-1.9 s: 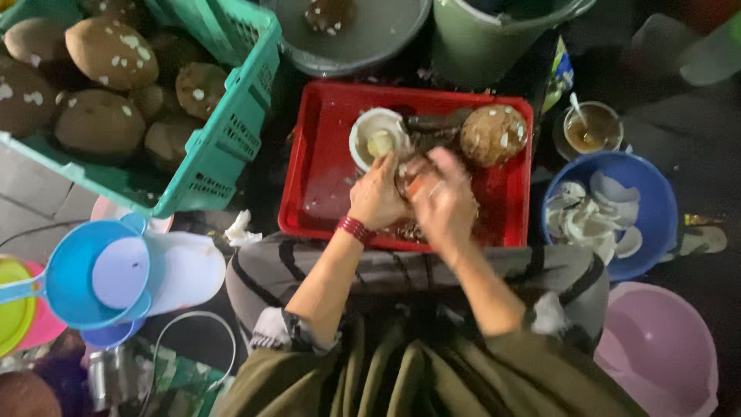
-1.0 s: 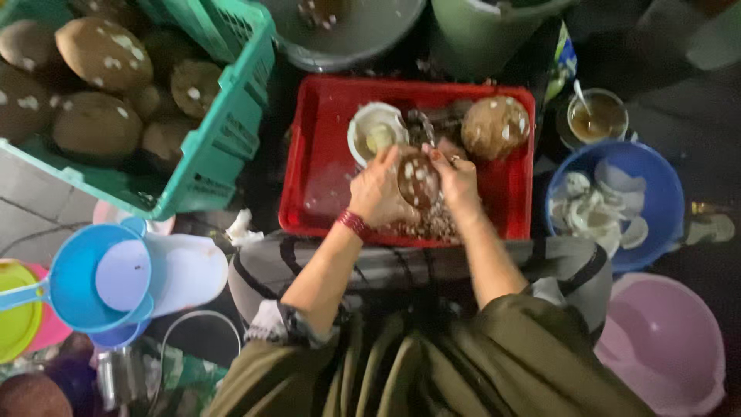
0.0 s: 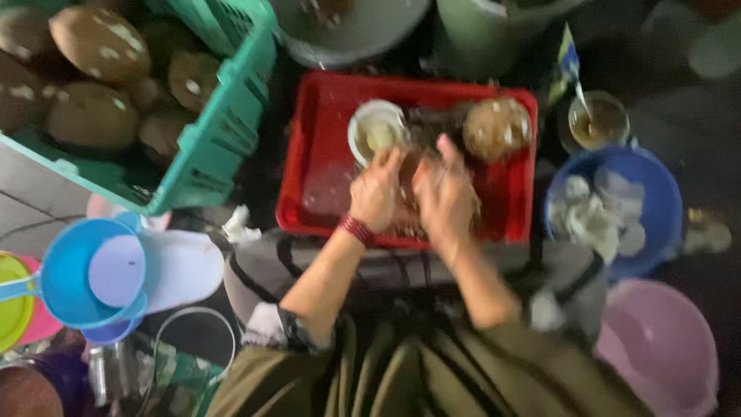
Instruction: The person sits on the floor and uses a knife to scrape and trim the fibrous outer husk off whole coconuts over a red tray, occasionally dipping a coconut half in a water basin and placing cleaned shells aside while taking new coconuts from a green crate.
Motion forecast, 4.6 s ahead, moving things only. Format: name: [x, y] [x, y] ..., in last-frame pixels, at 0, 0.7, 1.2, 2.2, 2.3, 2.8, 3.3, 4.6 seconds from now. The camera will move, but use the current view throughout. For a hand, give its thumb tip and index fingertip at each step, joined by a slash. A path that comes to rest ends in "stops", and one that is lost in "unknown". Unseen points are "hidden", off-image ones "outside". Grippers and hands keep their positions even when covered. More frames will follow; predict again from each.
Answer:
small metal peeling knife: hidden [430, 140] [434, 161] [430, 162] [430, 141] [391, 166] [402, 163] [440, 202]
left hand: [413, 205]/[408, 149] [411, 212]/[411, 148] [416, 203]/[410, 149] [423, 203]/[417, 146] [417, 213]/[413, 153] [423, 200]/[413, 139] [425, 192]/[419, 134] [429, 205]/[422, 136]
right hand: [430, 171]/[444, 144] [435, 153]/[423, 158] [432, 164]/[437, 149] [428, 167]/[430, 155] [428, 157]/[417, 164] [417, 174]/[417, 158] [425, 180]/[425, 161] [434, 153]/[425, 158]

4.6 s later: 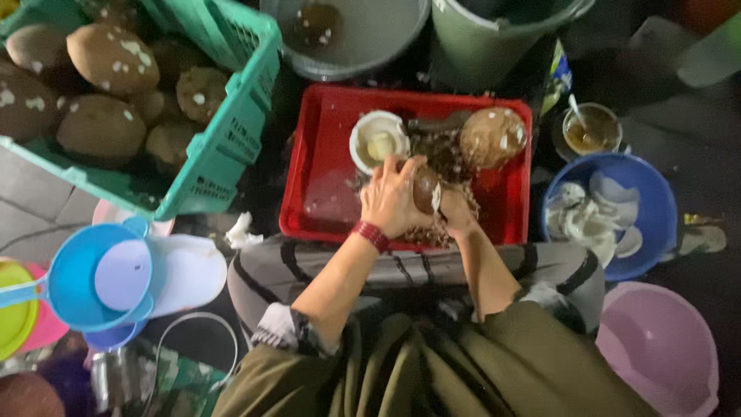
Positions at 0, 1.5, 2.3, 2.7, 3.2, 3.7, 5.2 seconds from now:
partly peeled coconut: [421, 192] [403, 185] [402, 190] [405, 195] [401, 193] [396, 191] [406, 188]
small metal peeling knife: [440, 214] [391, 179] [398, 184] [436, 179] [408, 182] [376, 185] [437, 148]
left hand: [430, 218]/[422, 154] [423, 211]/[402, 146] [412, 224]/[409, 161] [411, 222]/[407, 161] [406, 214]/[404, 163] [412, 210]/[400, 159] [414, 223]/[401, 163]
right hand: [433, 168]/[424, 173] [416, 188]/[424, 178] [410, 191]/[414, 174] [426, 188]/[423, 186] [416, 188]/[422, 169] [401, 191]/[401, 174] [434, 168]/[426, 167]

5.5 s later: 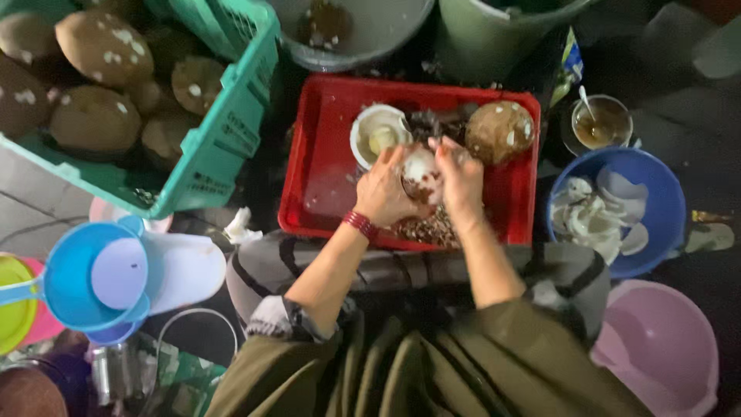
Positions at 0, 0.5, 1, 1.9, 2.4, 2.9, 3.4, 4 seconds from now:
partly peeled coconut: [418, 177] [417, 181] [426, 183] [424, 178] [426, 177] [427, 177] [426, 180] [441, 143]
small metal peeling knife: [437, 133] [448, 143] [445, 144] [405, 165] [459, 152] [445, 131] [453, 137] [453, 94]
left hand: [423, 213]/[414, 151] [419, 215]/[420, 146] [424, 212]/[423, 156] [427, 219]/[429, 149] [434, 204]/[433, 149] [431, 212]/[423, 153] [436, 203]/[425, 140] [444, 184]/[442, 109]
right hand: [437, 153]/[439, 140] [455, 152]/[442, 153] [440, 163]/[438, 155] [435, 167]/[445, 147] [458, 168]/[467, 155] [447, 153]/[442, 149] [458, 148]/[448, 147] [462, 119]/[458, 122]

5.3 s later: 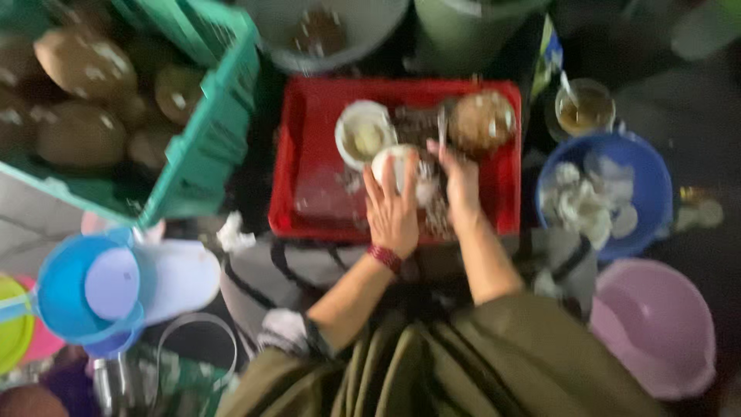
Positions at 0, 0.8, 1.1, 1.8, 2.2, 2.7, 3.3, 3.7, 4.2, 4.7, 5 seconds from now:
partly peeled coconut: [399, 173] [399, 199] [378, 204] [389, 209] [393, 197] [392, 198] [397, 196] [394, 195] [398, 192] [395, 194] [394, 198]
small metal peeling knife: [442, 131] [413, 153] [361, 187] [430, 159] [412, 172] [414, 163] [416, 153] [393, 183] [417, 145] [418, 169] [416, 159]
left hand: [413, 206]/[410, 148] [408, 225]/[392, 177] [385, 215]/[375, 174] [402, 233]/[394, 182] [398, 213]/[394, 168] [406, 216]/[388, 171] [400, 225]/[396, 171] [406, 212]/[392, 162] [404, 219]/[396, 167] [402, 213]/[394, 170] [401, 213]/[394, 165]
right hand: [442, 142]/[431, 138] [414, 172]/[406, 167] [381, 206]/[386, 183] [427, 178]/[420, 178] [403, 183]/[402, 174] [410, 177]/[410, 181] [424, 162]/[423, 161] [402, 192]/[407, 177] [422, 167]/[409, 172] [414, 181]/[419, 162] [410, 179]/[412, 174]

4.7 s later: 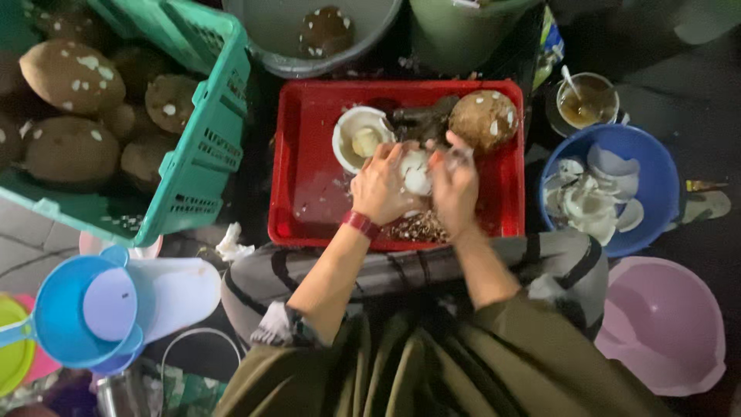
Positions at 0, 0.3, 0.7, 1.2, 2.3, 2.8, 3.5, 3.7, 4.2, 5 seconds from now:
partly peeled coconut: [413, 175] [413, 179] [415, 170] [409, 168] [401, 174] [409, 171] [401, 171] [410, 169] [400, 167] [407, 172]
small metal peeling knife: [440, 146] [435, 137] [429, 124] [425, 147] [398, 165] [421, 125] [424, 148] [414, 126] [394, 154] [421, 128]
left hand: [422, 196]/[412, 149] [422, 195]/[413, 143] [414, 197]/[408, 144] [426, 200]/[407, 137] [417, 192]/[395, 129] [418, 202]/[403, 145] [419, 194]/[392, 136] [418, 195]/[395, 145] [419, 188]/[397, 134] [413, 202]/[407, 145]
right hand: [436, 160]/[440, 139] [429, 158]/[431, 154] [432, 151]/[426, 157] [428, 157]/[432, 144] [412, 173]/[416, 169] [424, 148]/[418, 151] [422, 156]/[421, 149] [418, 146]/[408, 160] [407, 155]/[411, 138] [424, 146]/[414, 150]

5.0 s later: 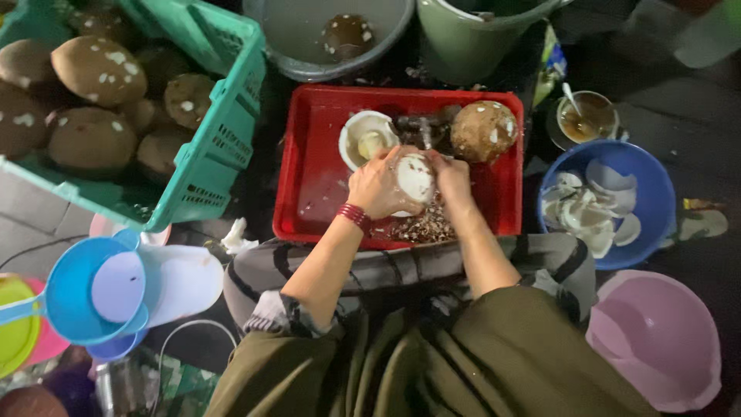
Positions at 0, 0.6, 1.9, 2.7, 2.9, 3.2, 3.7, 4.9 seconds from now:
small metal peeling knife: [426, 139] [423, 134] [429, 145] [410, 161] [423, 138] [425, 150] [417, 166] [414, 146]
left hand: [416, 210]/[411, 154] [415, 208]/[408, 145] [429, 199]/[413, 147] [416, 204]/[404, 147] [417, 208]/[406, 149] [420, 214]/[408, 153] [413, 202]/[390, 146] [419, 204]/[401, 150]
right hand: [429, 157]/[418, 160] [430, 154]/[420, 164] [428, 162]/[429, 161] [417, 169]/[419, 157] [425, 155]/[411, 163] [431, 164]/[424, 167] [422, 173]/[425, 162] [423, 155]/[425, 144]

